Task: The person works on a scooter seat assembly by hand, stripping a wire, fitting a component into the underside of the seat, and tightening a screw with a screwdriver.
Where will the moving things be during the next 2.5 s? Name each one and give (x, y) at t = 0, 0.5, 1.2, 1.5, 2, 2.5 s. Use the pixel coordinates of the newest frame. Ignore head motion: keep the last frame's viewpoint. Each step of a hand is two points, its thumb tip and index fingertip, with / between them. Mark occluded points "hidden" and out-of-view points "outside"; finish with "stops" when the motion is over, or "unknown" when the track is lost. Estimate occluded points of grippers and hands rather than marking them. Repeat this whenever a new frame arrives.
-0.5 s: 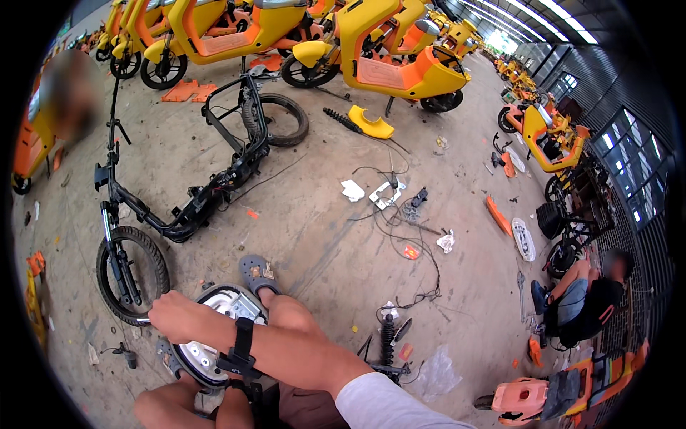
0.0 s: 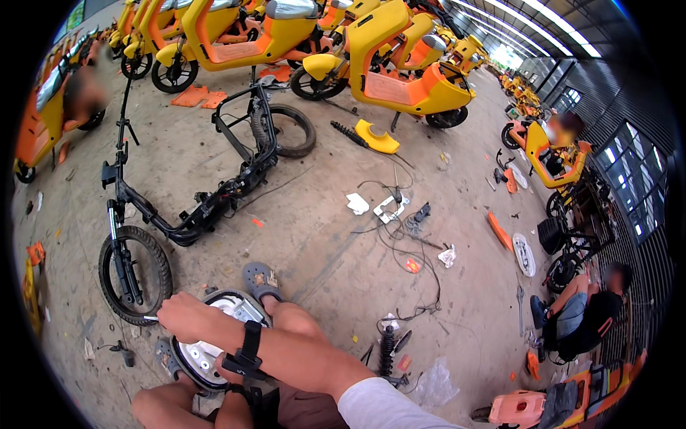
white cigarette: (151, 317) (156, 322) (156, 324) (163, 314) (162, 311) (166, 304)
right hand: (181, 327)/(179, 326) (189, 329)/(184, 328) (188, 330)/(185, 330) (194, 324)/(191, 321) (201, 315)/(185, 317) (203, 311)/(186, 312)

